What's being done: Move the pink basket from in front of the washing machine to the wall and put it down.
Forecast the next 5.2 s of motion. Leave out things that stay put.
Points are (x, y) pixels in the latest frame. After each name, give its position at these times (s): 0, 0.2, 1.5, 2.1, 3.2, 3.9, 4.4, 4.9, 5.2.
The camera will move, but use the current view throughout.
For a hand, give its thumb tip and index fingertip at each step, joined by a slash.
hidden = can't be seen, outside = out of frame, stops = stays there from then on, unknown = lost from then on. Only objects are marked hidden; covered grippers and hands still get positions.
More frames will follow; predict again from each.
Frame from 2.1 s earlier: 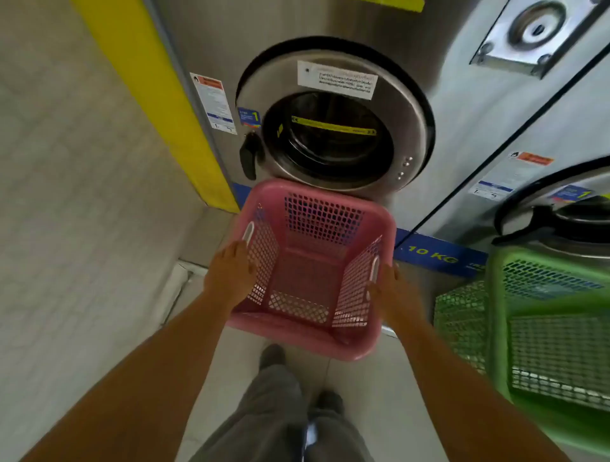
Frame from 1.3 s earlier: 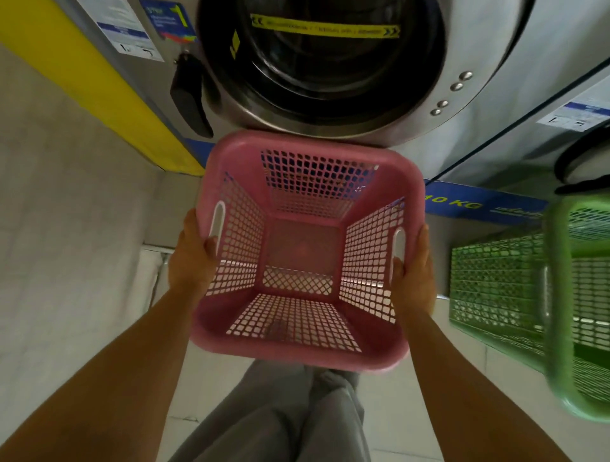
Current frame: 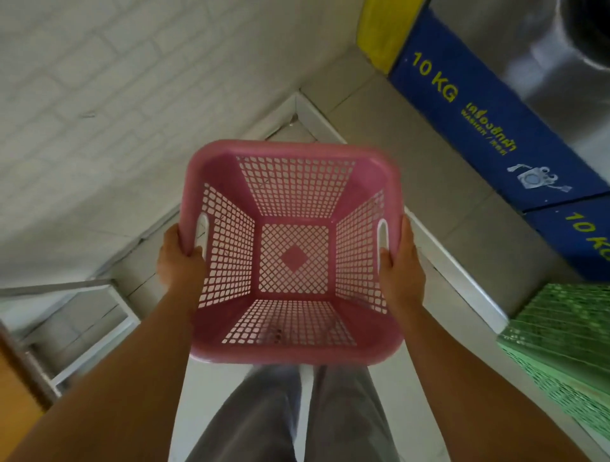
pink laundry basket: (294, 253) (276, 260) (257, 251) stops
green laundry basket: (562, 348) (562, 348) (562, 348) (562, 348) (596, 349) (592, 363) (516, 386) (450, 378) (442, 368)
left hand: (196, 250)/(185, 229) (182, 259)/(170, 240) (296, 361)/(278, 342) outside/(598, 447) outside outside (545, 441)/(553, 386) (420, 413)/(428, 371) (400, 389)/(394, 354)
right hand: (383, 243)/(408, 217) (352, 249)/(373, 225) (471, 433)/(494, 400) outside outside outside outside outside (569, 438)/(607, 418)

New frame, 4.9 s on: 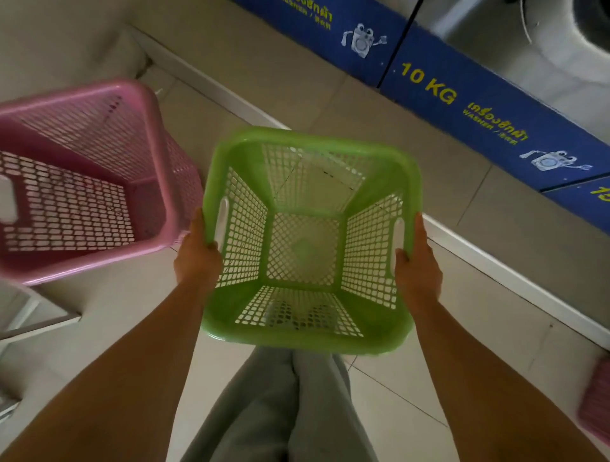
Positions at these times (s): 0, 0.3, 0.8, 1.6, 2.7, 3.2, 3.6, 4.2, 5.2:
pink laundry basket: (91, 181) (91, 181) (91, 181) (91, 181) (117, 195) (59, 256) (0, 354) outside outside
left hand: (214, 248)/(202, 202) (223, 247)/(207, 215) (236, 261)/(213, 237) outside outside outside outside outside outside
right hand: (404, 249)/(425, 214) (389, 246)/(408, 213) (370, 267)/(389, 238) (148, 220)/(164, 190) (150, 169)/(165, 143) (92, 235)/(110, 197) (26, 339)/(42, 287) outside outside

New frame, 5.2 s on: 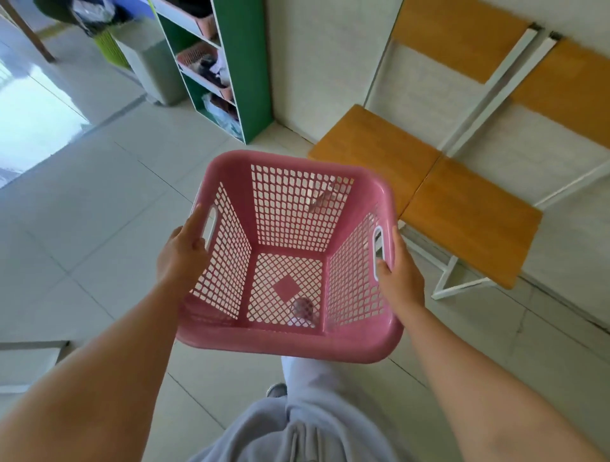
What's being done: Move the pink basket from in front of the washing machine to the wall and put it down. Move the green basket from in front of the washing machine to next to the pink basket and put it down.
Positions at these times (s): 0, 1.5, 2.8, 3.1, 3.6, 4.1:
pink laundry basket: (289, 259) (263, 68) (286, 89) (285, 87) (283, 70) (283, 70)
left hand: (198, 239)/(201, 204) (221, 50)/(234, 37) (251, 80)/(260, 66) (257, 80)/(258, 69) (261, 62)/(268, 59) (303, 79)/(315, 80)
right hand: (381, 258)/(397, 223) (316, 96)/(333, 82) (317, 121)/(333, 110) (308, 113)/(324, 107) (297, 95)/(315, 97) (308, 143)/(330, 155)

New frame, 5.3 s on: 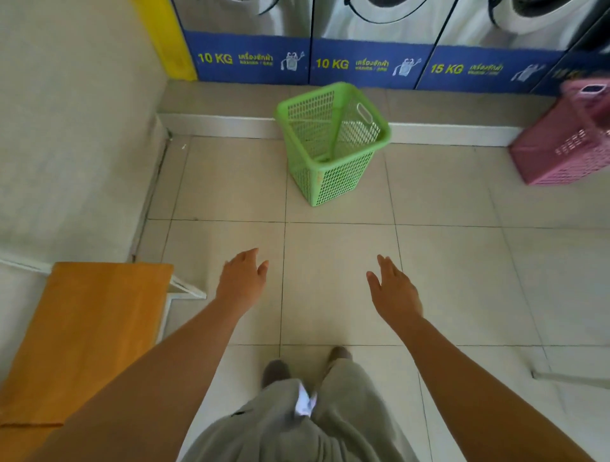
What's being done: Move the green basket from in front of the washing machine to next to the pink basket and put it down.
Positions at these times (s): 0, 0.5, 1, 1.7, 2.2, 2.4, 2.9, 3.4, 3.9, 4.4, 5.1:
green laundry basket: (332, 141) (332, 141) (332, 141) (328, 141) (327, 147) (329, 140) (327, 110) (317, 117) (314, 184) (317, 283) outside
left hand: (265, 261)/(254, 249) (312, 155)/(300, 151) (310, 105)/(298, 104) (302, 120)/(286, 123) (298, 137)/(283, 131) (298, 131)/(281, 123) (295, 95)/(279, 79) (292, 119)/(271, 105) (313, 225)/(285, 221) (360, 376)/(332, 395) outside
right hand: (371, 272)/(381, 255) (403, 152)/(409, 144) (386, 97)/(391, 91) (369, 102)/(373, 93) (367, 109)/(369, 101) (369, 101)/(370, 91) (369, 57)/(365, 39) (345, 53)/(334, 35) (318, 107)/(299, 91) (283, 202)/(254, 194) (168, 444)/outside

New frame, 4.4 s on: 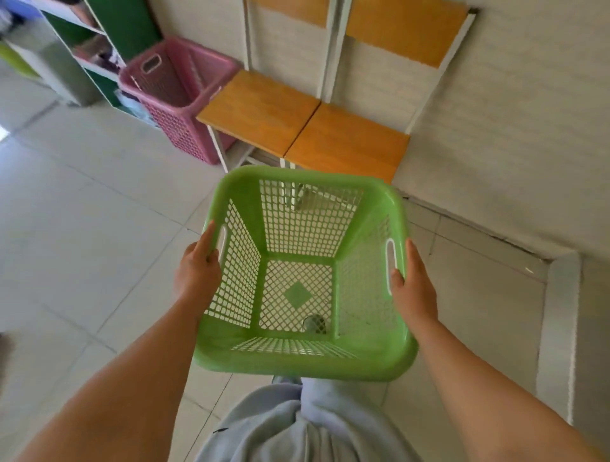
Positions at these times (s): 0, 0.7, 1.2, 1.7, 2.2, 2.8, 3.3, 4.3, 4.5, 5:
green laundry basket: (304, 276) (184, 171) (60, 63) outside outside (148, 11) (167, 48) (151, 21) stops
left hand: (212, 249)/(215, 219) (74, 173)/(59, 145) outside outside outside (118, 5)/outside (138, 50)/(146, 33) (168, 24)/(181, 22) (184, 37)/(200, 34) (233, 95)/(247, 99)
right hand: (396, 266)/(412, 238) (253, 131)/(254, 101) (151, 48)/(157, 20) outside outside (191, 36)/(204, 23) (201, 80)/(214, 66) (192, 67)/(213, 72) (194, 90)/(215, 100) (205, 157)/(223, 177)

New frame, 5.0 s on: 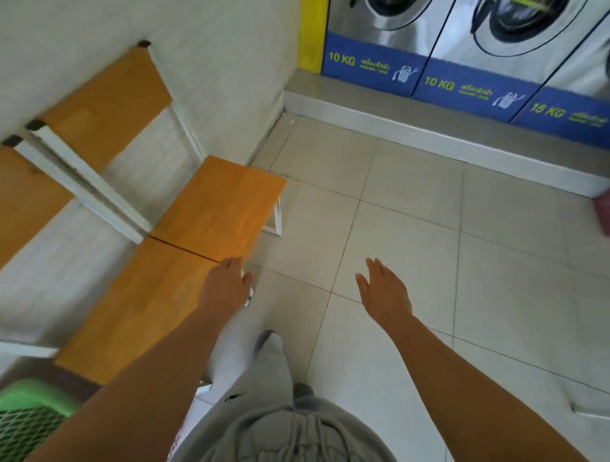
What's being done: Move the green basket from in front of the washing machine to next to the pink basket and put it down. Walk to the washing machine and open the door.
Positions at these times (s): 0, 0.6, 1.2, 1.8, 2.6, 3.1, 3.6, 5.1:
round washing machine door: (524, 17) (524, 17) (524, 17) (524, 17) (524, 17) (528, 11) (524, 14) (580, 49)
left hand: (246, 273)/(239, 264) (310, 142)/(304, 137) (358, 70)/(352, 73) (414, 18)/(410, 22) outside outside outside outside
right hand: (359, 274)/(370, 258) (402, 159)/(412, 157) (434, 72)/(439, 74) (470, 26)/(476, 28) outside outside outside outside

